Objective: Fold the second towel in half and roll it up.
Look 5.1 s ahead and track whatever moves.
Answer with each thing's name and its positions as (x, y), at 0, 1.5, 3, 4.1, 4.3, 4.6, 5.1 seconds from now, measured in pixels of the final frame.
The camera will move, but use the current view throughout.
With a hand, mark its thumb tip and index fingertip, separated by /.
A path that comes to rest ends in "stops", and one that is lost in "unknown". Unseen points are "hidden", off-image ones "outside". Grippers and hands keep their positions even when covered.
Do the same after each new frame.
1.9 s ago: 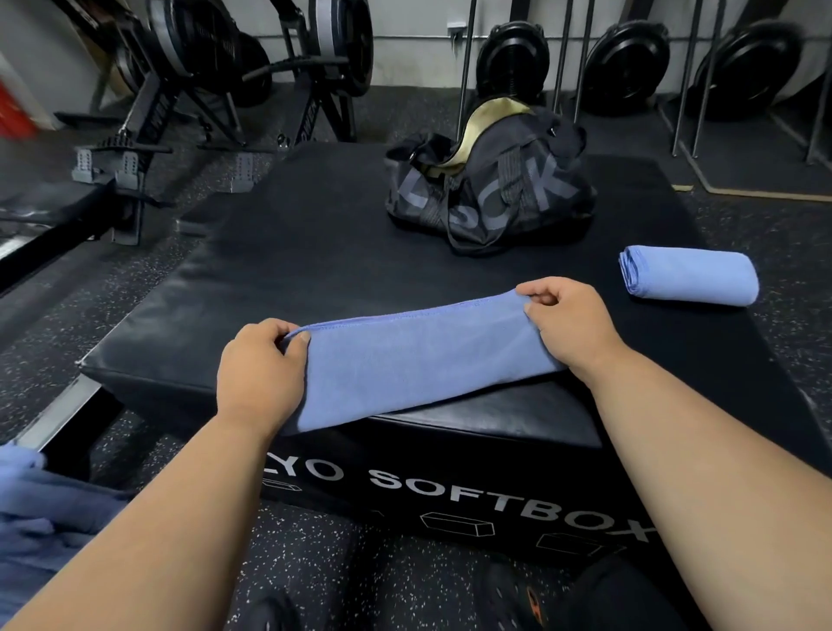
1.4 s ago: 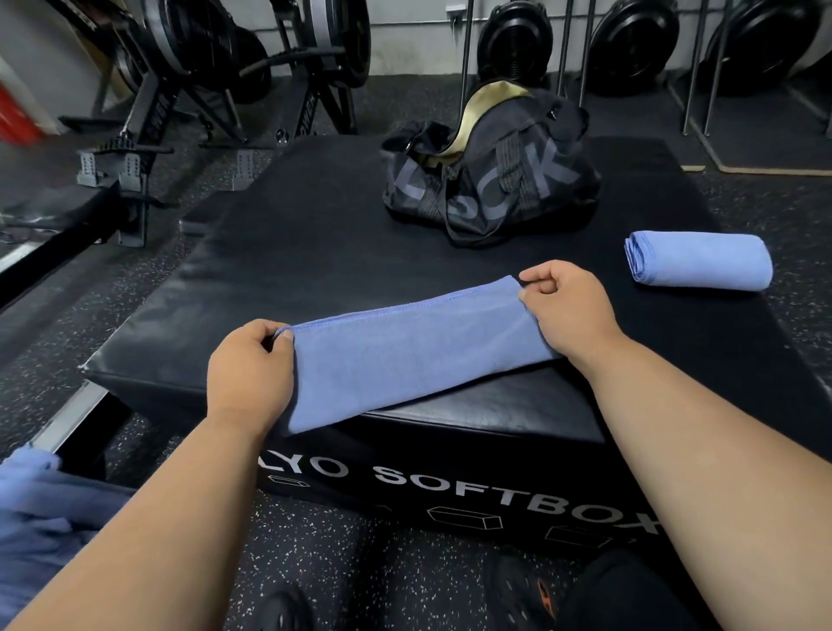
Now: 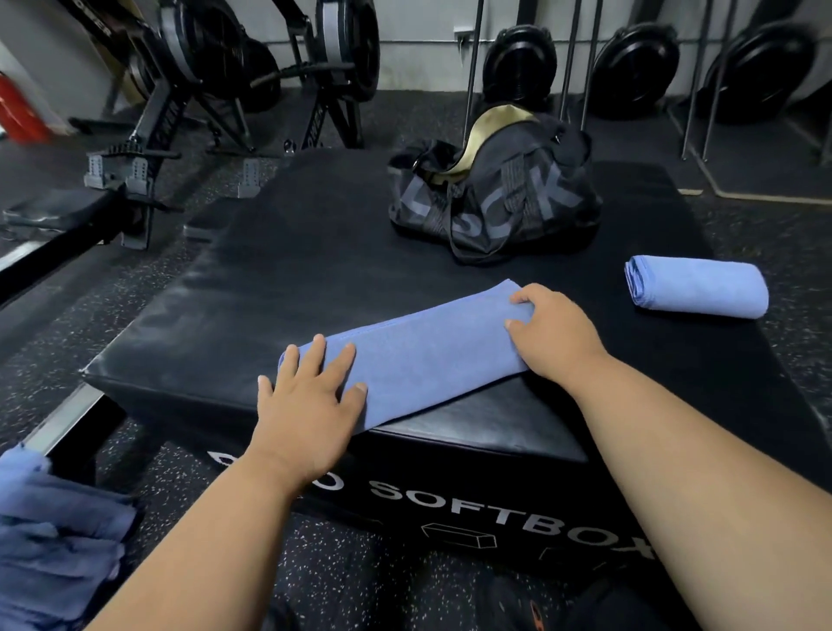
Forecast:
light blue towel: (422, 354) (422, 339) (437, 332) (426, 335) (420, 343) (441, 380) (443, 378)
left hand: (354, 381)/(350, 341) (359, 405)/(332, 341) (314, 362)/(335, 349) (303, 393)/(318, 392) (317, 439)/(327, 407) (365, 453)/(379, 439) (382, 444)/(397, 437)
right hand: (512, 323)/(514, 302) (466, 300)/(487, 259) (350, 435)/(349, 406) (355, 429)/(361, 430) (390, 427)/(400, 427) (470, 470)/(469, 448) (476, 433)/(482, 439)

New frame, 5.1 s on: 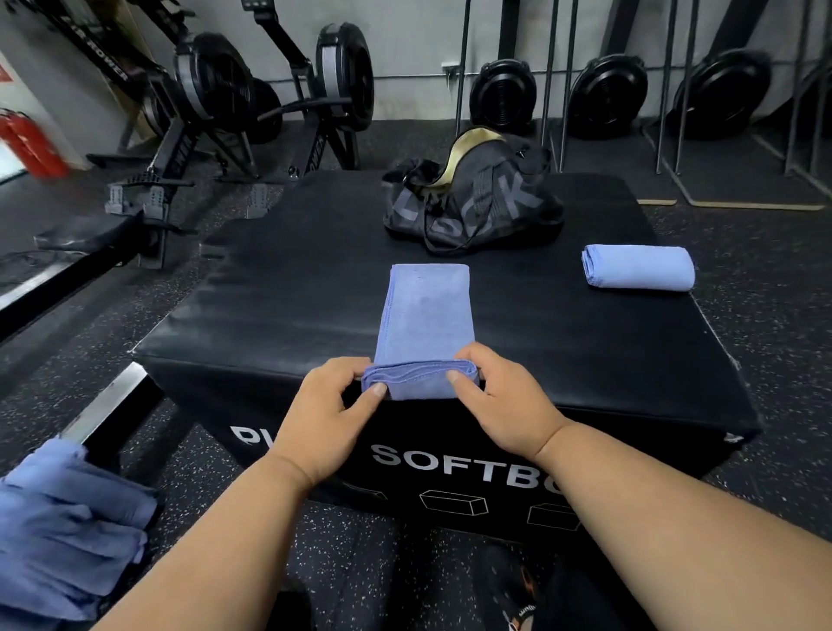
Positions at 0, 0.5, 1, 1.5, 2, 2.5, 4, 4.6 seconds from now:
left hand: (379, 384)/(390, 377) (380, 343)/(378, 361) (380, 350)/(371, 354) (420, 377)/(420, 347) (397, 382)/(402, 346) (384, 360)/(387, 379) (412, 370)/(401, 334) (386, 388)/(391, 346)
right hand: (452, 373)/(457, 378) (456, 341)/(453, 332) (458, 346)/(457, 344) (460, 342)/(460, 336) (478, 372)/(450, 338) (473, 361)/(468, 346) (480, 343)/(461, 332) (458, 388)/(440, 339)

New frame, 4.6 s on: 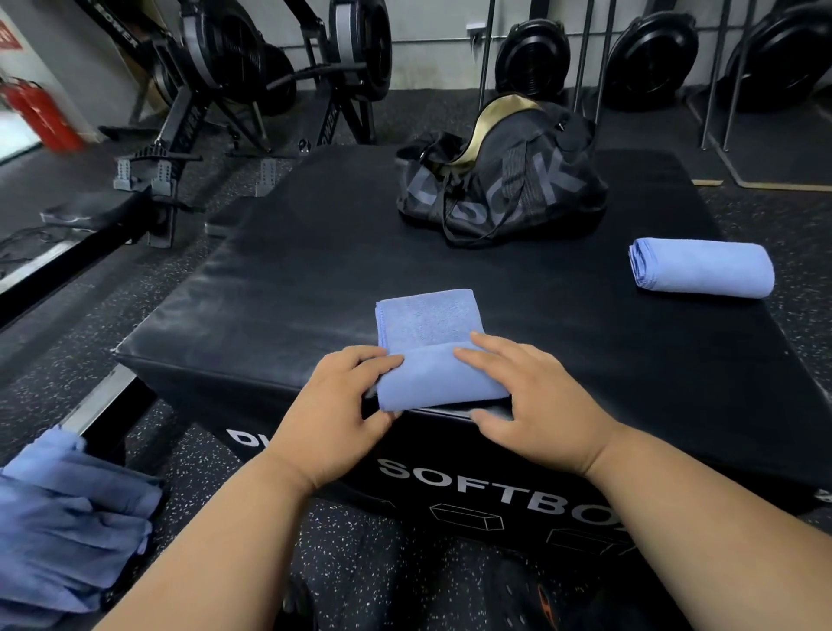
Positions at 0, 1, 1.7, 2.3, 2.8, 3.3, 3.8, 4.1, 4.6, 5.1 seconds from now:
light blue towel: (432, 351) (436, 359) (463, 354) (443, 361) (481, 369) (668, 347) (739, 327) (732, 316) (706, 299) (704, 297)
left hand: (394, 408)/(400, 359) (394, 347)/(385, 317) (437, 345)/(443, 315) (396, 351)/(392, 331) (428, 360)/(427, 346) (561, 345)/(563, 331) (560, 336)/(536, 308) stops
right hand: (479, 414)/(458, 352) (474, 332)/(474, 293) (483, 334)/(477, 311) (493, 335)/(481, 324) (552, 358)/(531, 341) (631, 372)/(623, 350) (705, 337)/(695, 301) (702, 329)/(680, 295) (669, 310)/(658, 277) (631, 332)/(617, 297)

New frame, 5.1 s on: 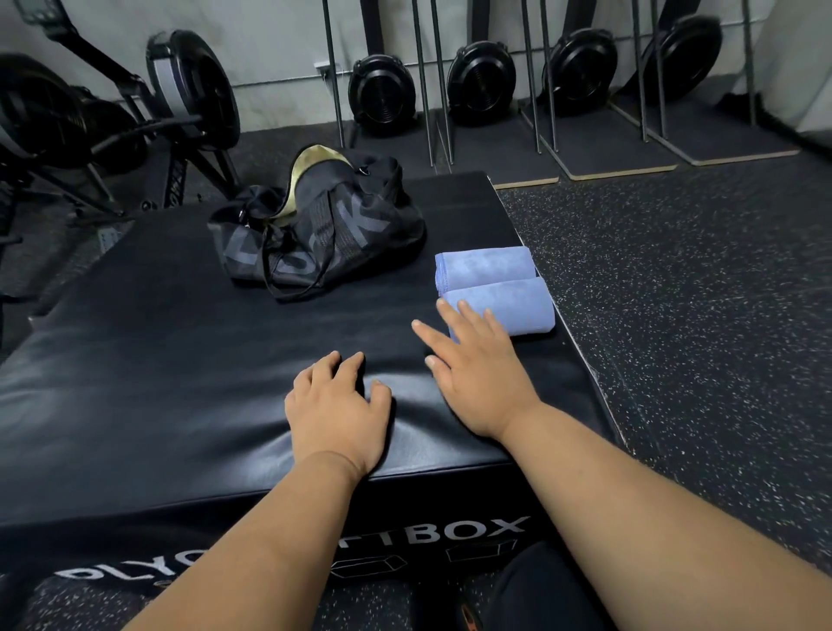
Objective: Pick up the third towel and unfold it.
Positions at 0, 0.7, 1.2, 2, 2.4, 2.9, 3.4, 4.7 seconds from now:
left hand: (373, 380)/(358, 354) (261, 524)/(257, 469) outside outside outside outside outside unknown
right hand: (434, 359)/(423, 327) (275, 513)/(271, 461) outside outside outside outside outside outside

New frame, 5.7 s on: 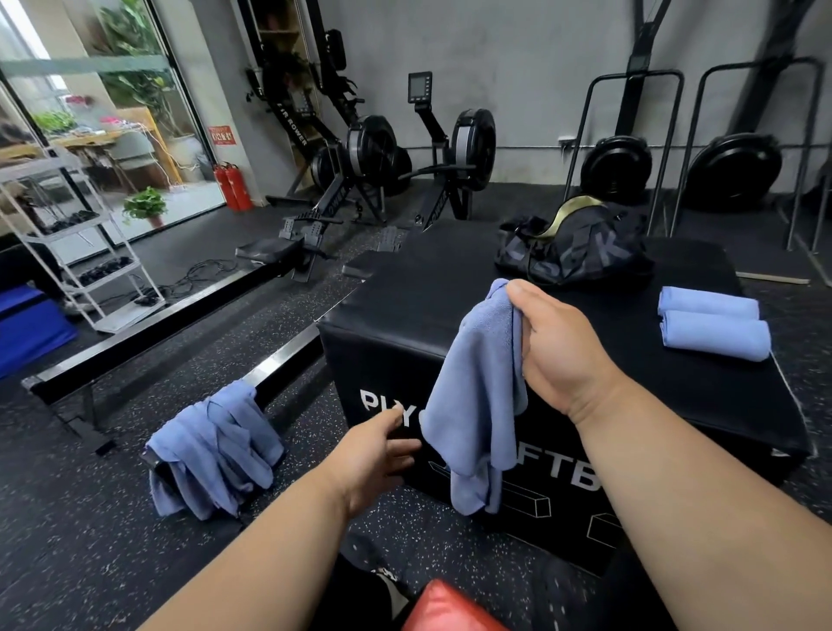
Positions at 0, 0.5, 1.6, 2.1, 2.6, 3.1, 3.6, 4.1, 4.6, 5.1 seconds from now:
light blue towel: (478, 390) (440, 399) (438, 381) (426, 389) (476, 377) (482, 360) (473, 402) (441, 396) (431, 420) (443, 399)
left hand: (402, 406)/(413, 418) (361, 375)/(364, 348) (332, 318)/(344, 283) (319, 325)/(330, 282) (340, 377)/(346, 352) (417, 416)/(418, 430) (389, 386)/(382, 366) (357, 325)/(359, 301) (344, 323)/(349, 296) (349, 347)/(357, 337)
right hand: (503, 297)/(492, 306) (508, 304)/(499, 320) (562, 312)/(543, 312) (528, 321)/(515, 321) (532, 308)/(512, 306) (534, 287)/(488, 280) (531, 300)/(518, 311) (526, 330)/(511, 350) (510, 345)/(476, 371) (535, 356)/(526, 360)

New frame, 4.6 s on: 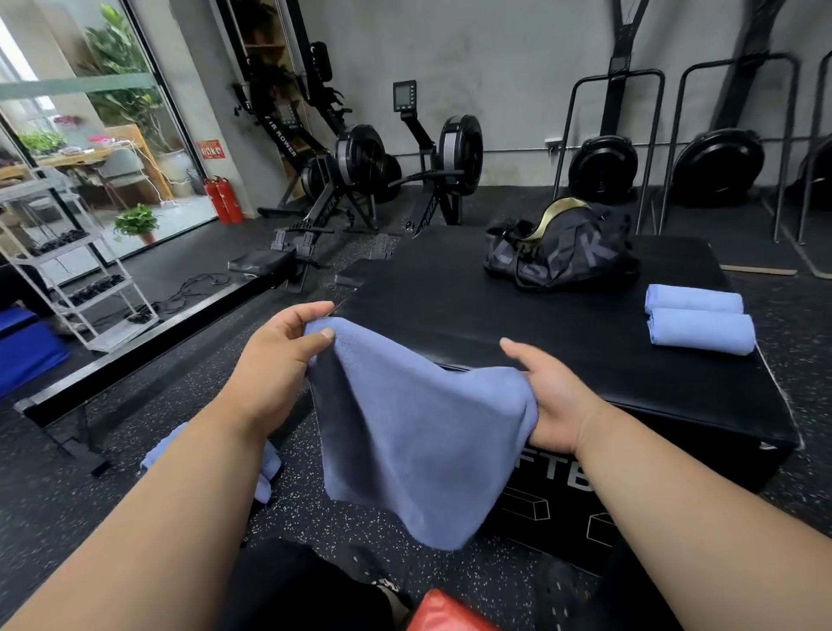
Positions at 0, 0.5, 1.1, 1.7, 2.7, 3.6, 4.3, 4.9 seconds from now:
light blue towel: (419, 429) (430, 408) (459, 434) (491, 230) (478, 377) (454, 315) (461, 362) (448, 360)
left hand: (329, 336)/(333, 309) (336, 359)/(344, 348) (367, 389)/(362, 396) (389, 211)/(392, 213) (386, 347)/(389, 340) (330, 342)/(338, 323) (328, 300)/(335, 283) (325, 306)/(330, 293)
right hand: (495, 351)/(463, 378) (520, 361)/(511, 365) (526, 344)/(534, 370) (586, 163)/(585, 173) (575, 336)/(580, 360) (570, 348)/(539, 341) (557, 281)/(546, 271) (562, 291)/(555, 289)

